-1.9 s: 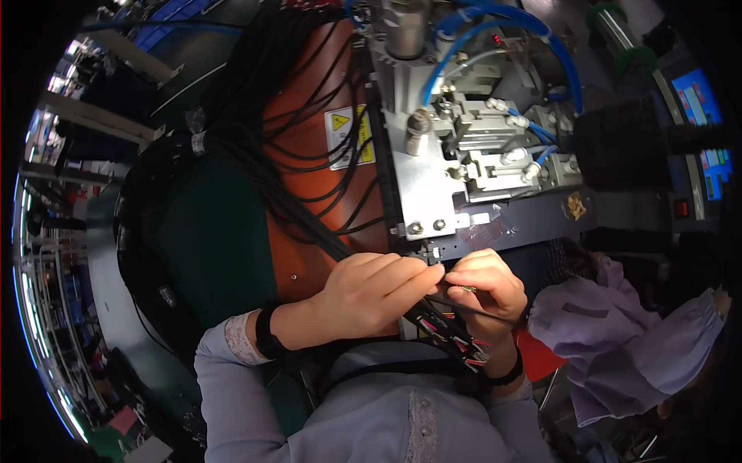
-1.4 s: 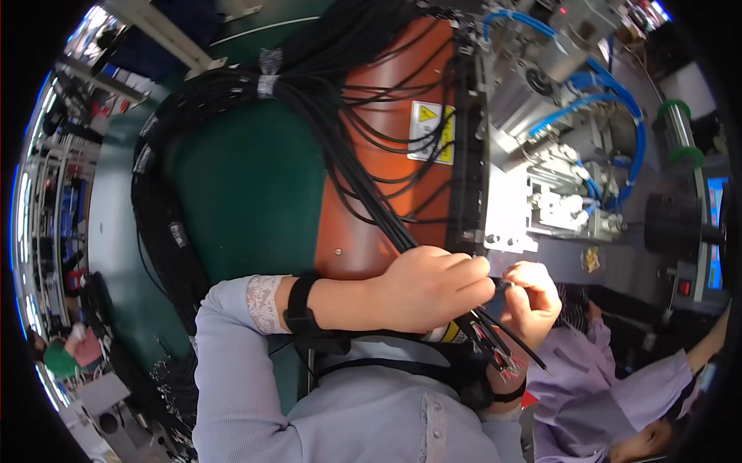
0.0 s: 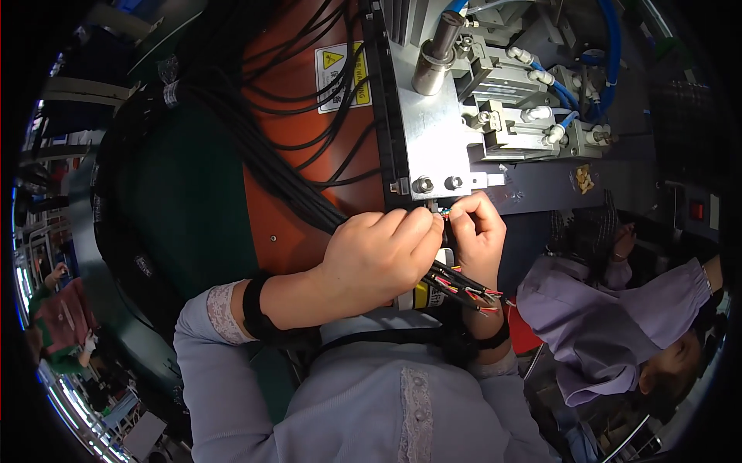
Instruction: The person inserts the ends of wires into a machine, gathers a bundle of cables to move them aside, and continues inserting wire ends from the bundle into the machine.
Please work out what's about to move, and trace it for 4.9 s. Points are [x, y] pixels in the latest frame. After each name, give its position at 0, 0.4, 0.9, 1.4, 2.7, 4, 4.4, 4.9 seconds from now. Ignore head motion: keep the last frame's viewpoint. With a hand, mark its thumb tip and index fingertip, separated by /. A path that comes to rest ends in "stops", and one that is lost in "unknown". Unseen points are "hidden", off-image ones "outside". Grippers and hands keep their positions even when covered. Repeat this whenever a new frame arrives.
bundle of black cables: [296, 194] [267, 208] [258, 271] [222, 295] [302, 211] [308, 209] stops
left hand: [414, 239]/[435, 215] [383, 267]/[394, 246] [253, 155]/[248, 105] [207, 19]/[205, 10] [459, 285]/[469, 264] [444, 289]/[440, 252] [441, 281]/[440, 253] [426, 265]/[430, 247]
right hand: [449, 213]/[452, 215] [457, 233]/[463, 232] [345, 358]/[342, 365] [306, 382]/[295, 392] [482, 278]/[509, 261] [459, 253]/[477, 246] [460, 252]/[480, 253] [455, 242]/[472, 244]

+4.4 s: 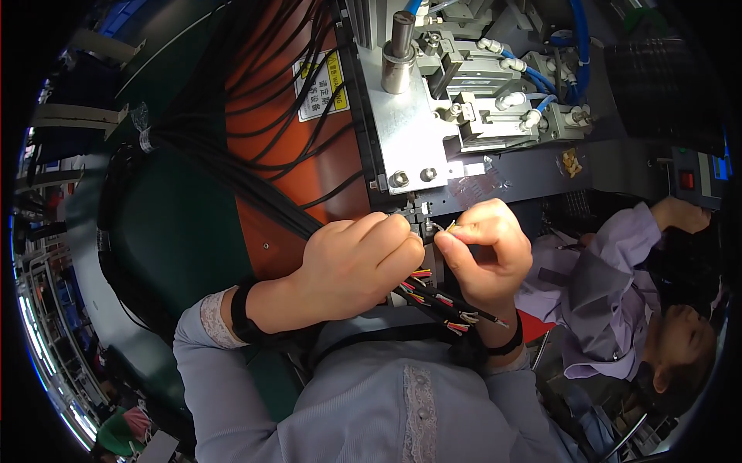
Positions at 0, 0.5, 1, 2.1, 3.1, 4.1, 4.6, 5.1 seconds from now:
bundle of black cables: [276, 208] [276, 208] [269, 208] [268, 198] [262, 199] [268, 208] [273, 210] [262, 201]
left hand: [417, 269]/[412, 239] [402, 253]/[402, 235] [395, 254]/[415, 222] [392, 231]/[405, 216] [426, 254]/[425, 232] [389, 252]/[421, 218] [395, 238]/[418, 208] [369, 238]/[385, 207]
right hand: [433, 237]/[454, 236] [428, 227]/[446, 227] [432, 224]/[436, 220] [437, 203]/[437, 205] [441, 231]/[464, 223] [434, 204]/[439, 207] [433, 203]/[437, 205] [444, 197]/[445, 197]

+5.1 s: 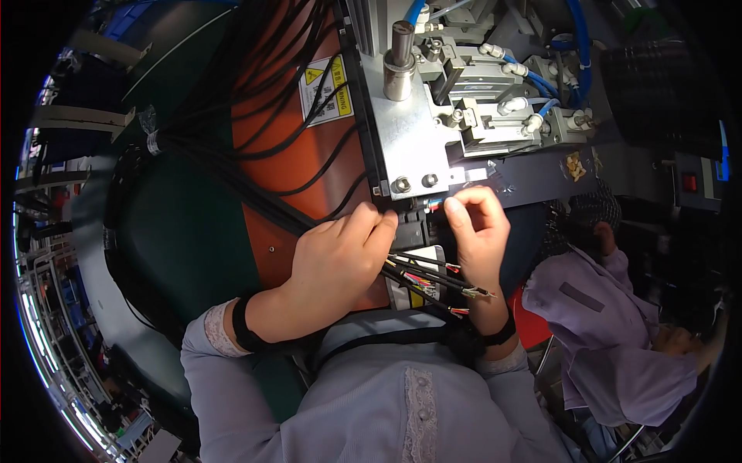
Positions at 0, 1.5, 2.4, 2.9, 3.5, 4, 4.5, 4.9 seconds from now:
bundle of black cables: [272, 206] [269, 208] [276, 214] [275, 216] [281, 205] [284, 196] [280, 201] [280, 203]
left hand: [374, 242]/[389, 213] [431, 260]/[431, 238] [399, 264]/[427, 231] [391, 247]/[416, 214] [394, 237]/[402, 220] [431, 260]/[444, 228] [420, 251]/[420, 239] [422, 250]/[423, 235]
right hand: [446, 204]/[448, 204] [455, 242]/[470, 208] [443, 228]/[450, 231] [429, 209]/[435, 212] [447, 209]/[454, 206] [451, 257]/[456, 237] [451, 244]/[441, 232] [442, 242]/[447, 225]

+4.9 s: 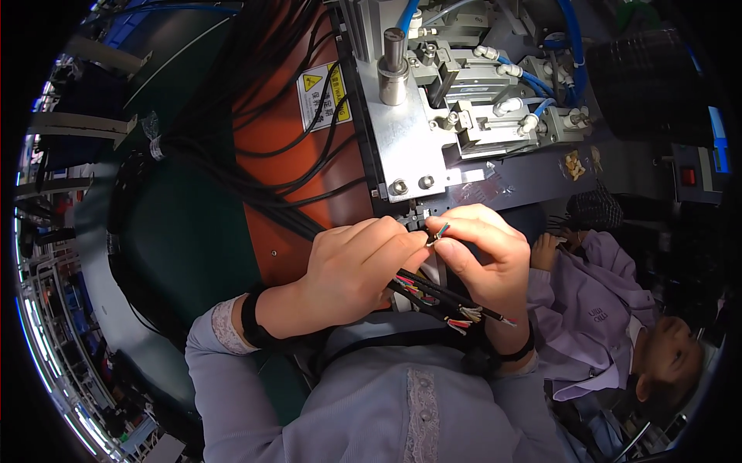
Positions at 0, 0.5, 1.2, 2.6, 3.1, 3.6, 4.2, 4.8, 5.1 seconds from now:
left hand: [414, 252]/[414, 238] [410, 258]/[409, 249] [416, 265]/[409, 248] [388, 247]/[408, 221] [382, 243]/[400, 220] [406, 245]/[408, 219] [420, 262]/[417, 243] [398, 255]/[408, 237] [394, 256]/[417, 230]
right hand: [433, 244]/[437, 227] [427, 249]/[434, 243] [432, 253]/[439, 244] [425, 216]/[431, 218] [423, 210]/[430, 207] [472, 266]/[485, 256] [437, 243]/[451, 235] [432, 238]/[445, 234] [436, 232]/[447, 231]

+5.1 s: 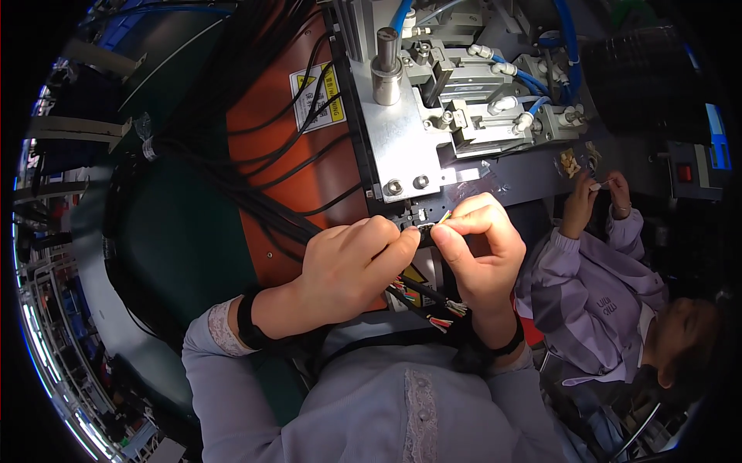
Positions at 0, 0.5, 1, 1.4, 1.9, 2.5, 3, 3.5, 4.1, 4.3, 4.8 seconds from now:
left hand: [391, 257]/[413, 230] [391, 257]/[413, 230] [387, 259]/[403, 228] [386, 253]/[406, 221] [390, 237]/[405, 218] [385, 242]/[397, 219] [430, 252]/[432, 226] [419, 259]/[417, 240] [400, 254]/[417, 225] [400, 264]/[422, 231] [381, 240]/[407, 216]
right hand: [432, 232]/[444, 231] [432, 239]/[445, 230] [427, 232]/[433, 228] [422, 215]/[424, 215] [422, 211]/[428, 213] [431, 257]/[445, 239] [438, 248]/[455, 232] [420, 253]/[431, 240] [441, 236]/[453, 231] [439, 231]/[448, 233] [425, 215]/[427, 217]

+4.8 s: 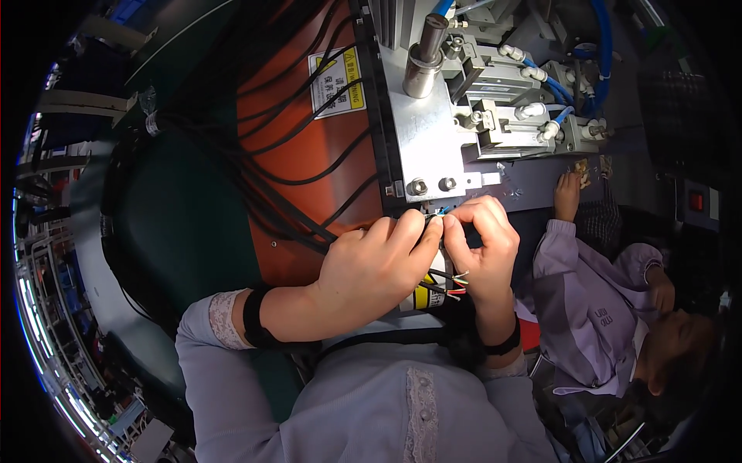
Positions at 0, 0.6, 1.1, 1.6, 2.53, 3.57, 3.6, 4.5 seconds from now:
bundle of black cables: [282, 211] [286, 197] [284, 197] [289, 198] [280, 208] [290, 203] [290, 203] [266, 231]
left hand: [405, 240]/[436, 217] [412, 243]/[426, 226] [451, 266]/[468, 239] [444, 258]/[448, 241] [411, 245]/[440, 218] [426, 243]/[451, 221] [425, 242]/[448, 221] [387, 269]/[408, 246]
right hand: [452, 216]/[455, 219] [456, 209]/[462, 213] [468, 257]/[488, 239] [476, 238]/[485, 231] [457, 213]/[461, 218] [461, 214]/[464, 213] [462, 213]/[465, 211] [416, 287]/[425, 281]

